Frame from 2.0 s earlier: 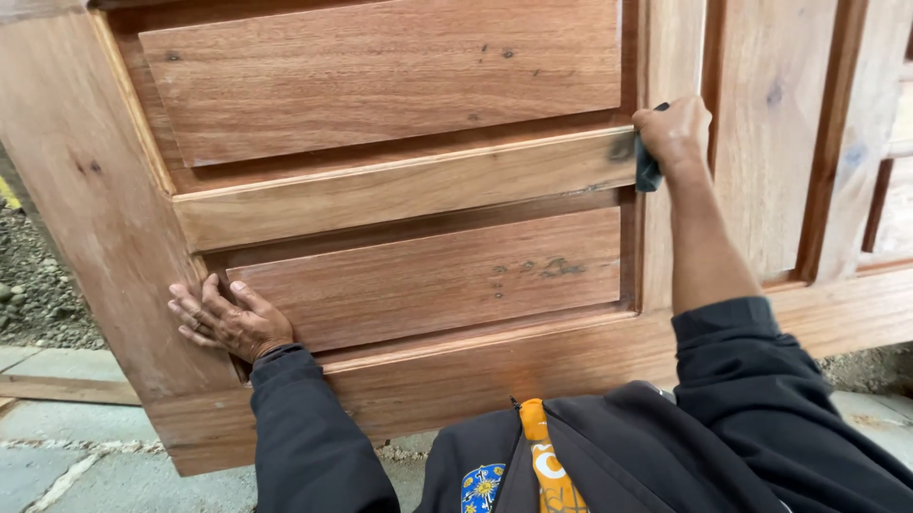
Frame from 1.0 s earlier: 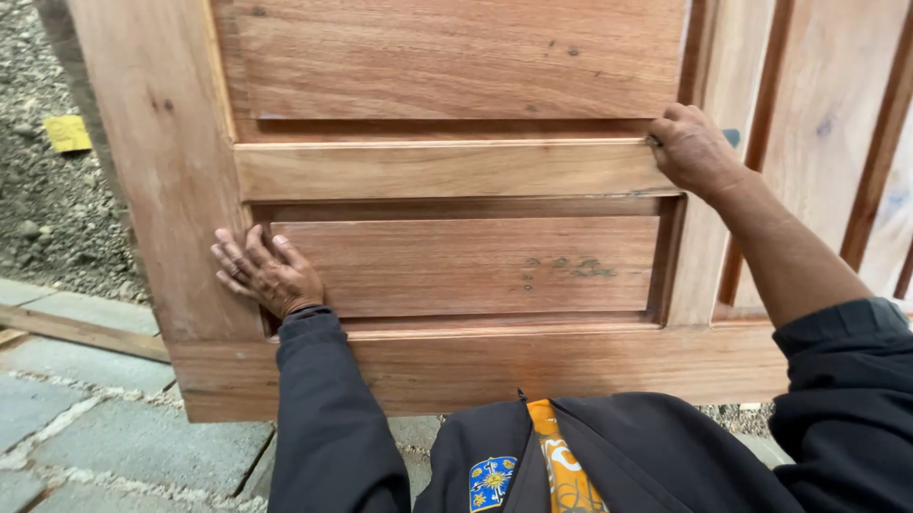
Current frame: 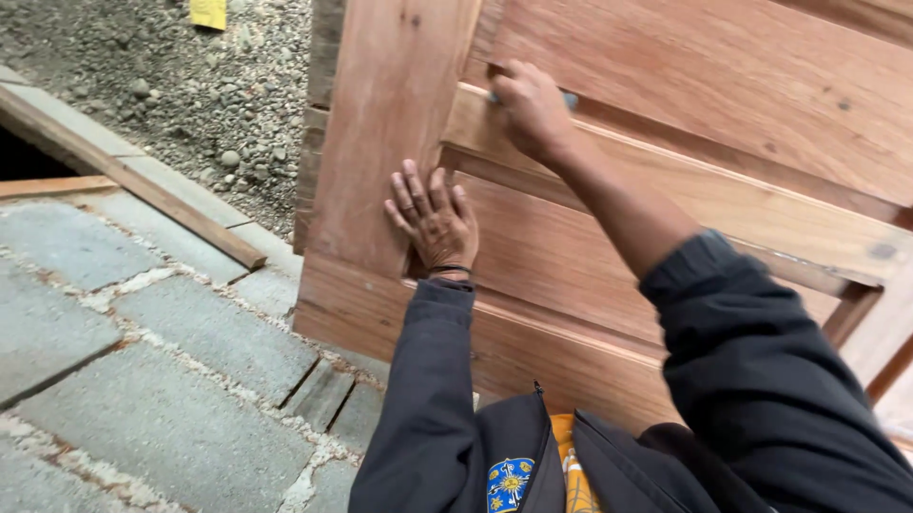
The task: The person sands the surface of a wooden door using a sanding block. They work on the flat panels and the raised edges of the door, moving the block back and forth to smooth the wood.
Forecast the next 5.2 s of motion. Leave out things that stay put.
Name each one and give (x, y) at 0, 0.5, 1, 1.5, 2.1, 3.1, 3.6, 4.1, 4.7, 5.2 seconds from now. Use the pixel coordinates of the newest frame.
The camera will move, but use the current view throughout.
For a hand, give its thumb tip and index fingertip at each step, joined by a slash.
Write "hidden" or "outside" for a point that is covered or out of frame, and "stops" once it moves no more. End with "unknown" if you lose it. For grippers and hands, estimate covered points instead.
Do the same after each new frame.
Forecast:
folded dark grey sandpaper: (531, 100) (535, 106) (699, 170) (715, 168) (855, 220) (572, 118) (439, 67) outside outside (419, 56)
left hand: (455, 189)/(439, 172) (449, 189)/(433, 171) (456, 193)/(438, 173) (461, 188)/(447, 173) (461, 199)/(444, 181) (420, 195)/(383, 126) (422, 102)/(405, 42) (415, 65)/(395, 14) (399, 60)/(392, 16) (377, 90)/(379, 38)
right hand: (512, 104)/(511, 107) (524, 108)/(512, 105) (716, 179)/(697, 169) (735, 178)/(715, 169) (881, 238)/(866, 215) (578, 132)/(573, 126) (439, 103)/(447, 61) outside (450, 11)/outside (418, 67)/(440, 39)

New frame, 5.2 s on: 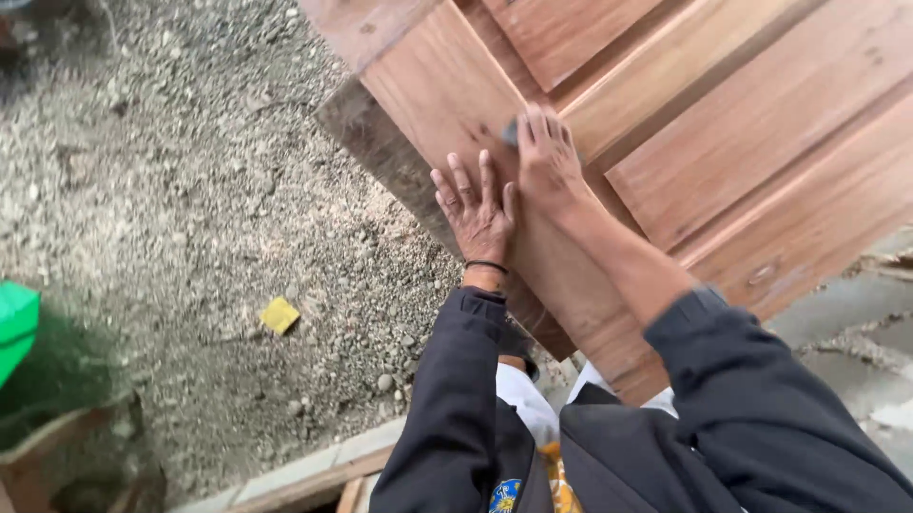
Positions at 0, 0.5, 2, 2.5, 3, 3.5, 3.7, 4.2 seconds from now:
folded dark grey sandpaper: (516, 135) (540, 160) (643, 32) (513, 63) (507, 43) (491, 46) outside (541, 106)
left hand: (515, 187)/(486, 157) (503, 185)/(484, 157) (442, 47)/outside outside outside outside outside outside
right hand: (523, 142)/(519, 110) (514, 155)/(518, 121) (632, 37)/(637, 44) (510, 67)/(513, 46) (505, 40)/(505, 30) (493, 48)/(494, 40) outside (532, 104)/(539, 100)

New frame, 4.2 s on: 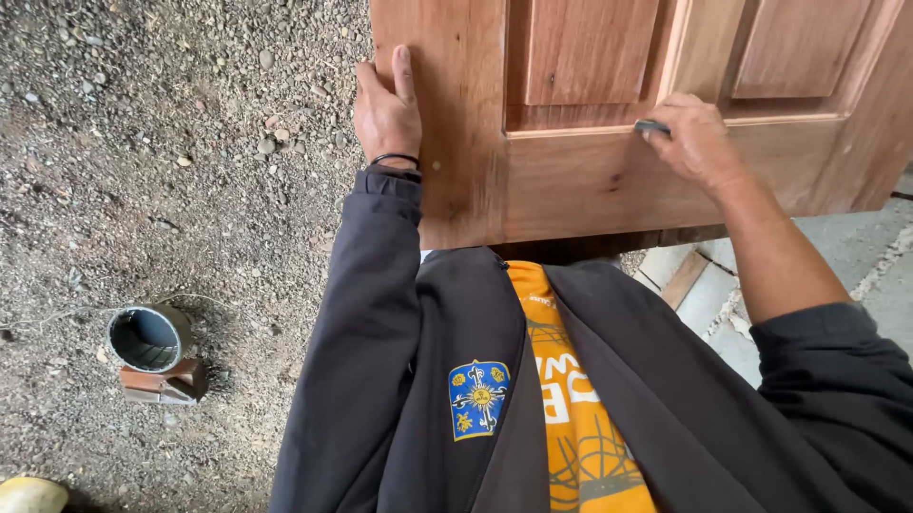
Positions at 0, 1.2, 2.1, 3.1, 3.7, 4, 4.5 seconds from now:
folded dark grey sandpaper: (653, 128) (514, 127) (616, 123) (671, 129) (668, 140) (666, 118) (665, 135)
right hand: (644, 134)/(643, 123) (518, 124)/(527, 128) (617, 120)/(621, 125) (656, 112)/(681, 120) (666, 109)/(684, 122) (663, 107)/(677, 105) (656, 105)/(663, 108)

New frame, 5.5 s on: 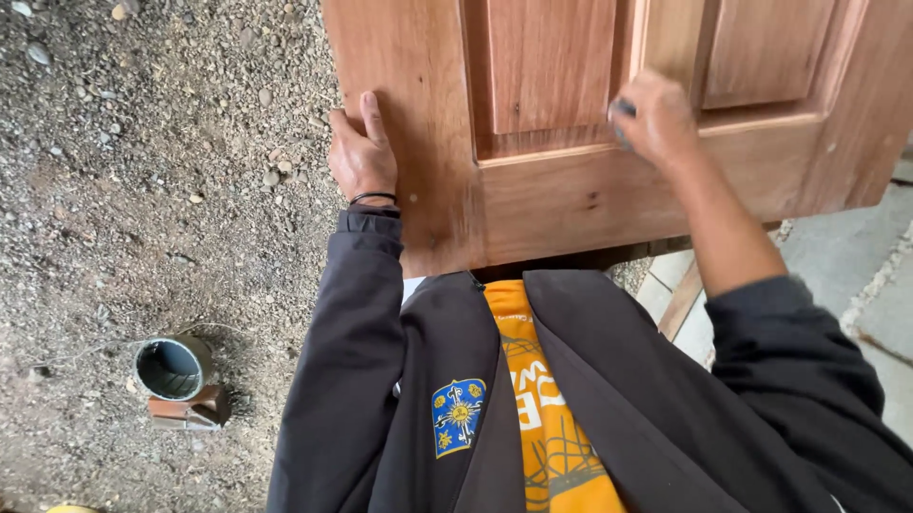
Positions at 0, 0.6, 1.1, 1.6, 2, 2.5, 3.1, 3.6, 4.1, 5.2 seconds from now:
folded dark grey sandpaper: (622, 117) (598, 135) (601, 133) (569, 161) (542, 162) (556, 157) (496, 161) (511, 162) (535, 168) (554, 145)
left hand: (367, 99)/(359, 124) (364, 104)/(359, 131) (394, 225)/(373, 240) (384, 240)/(386, 254) (382, 241)/(385, 255) (382, 240)/(385, 254) (382, 238)/(386, 252) (382, 239)/(387, 253) (383, 238)/(386, 251) (381, 233)/(383, 244)
right hand: (610, 106)/(623, 109) (604, 132)/(597, 128) (589, 139)/(591, 136) (568, 153)/(552, 159) (547, 147)/(523, 159) (555, 142)/(539, 149) (514, 144)/(493, 155) (514, 148)/(501, 157) (537, 152)/(516, 166) (568, 132)/(548, 142)

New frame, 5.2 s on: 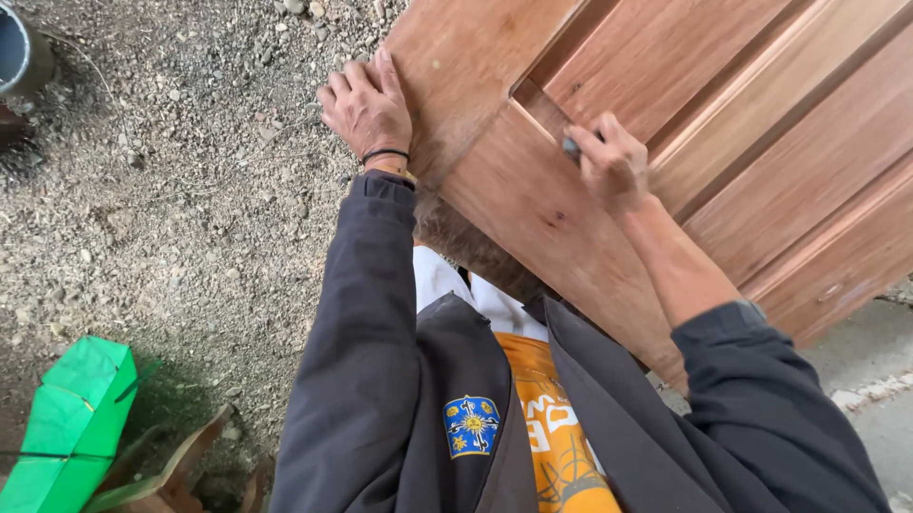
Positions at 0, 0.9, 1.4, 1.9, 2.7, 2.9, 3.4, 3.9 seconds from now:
folded dark grey sandpaper: (573, 144) (551, 128) (580, 155) (595, 175) (530, 111) (544, 126) (595, 172) (588, 159)
right hand: (591, 145)/(573, 136) (567, 122)/(553, 118) (600, 154)/(578, 142) (608, 167)/(586, 159) (550, 107)/(527, 104) (563, 123)/(538, 120) (618, 174)/(595, 163) (607, 156)/(583, 143)

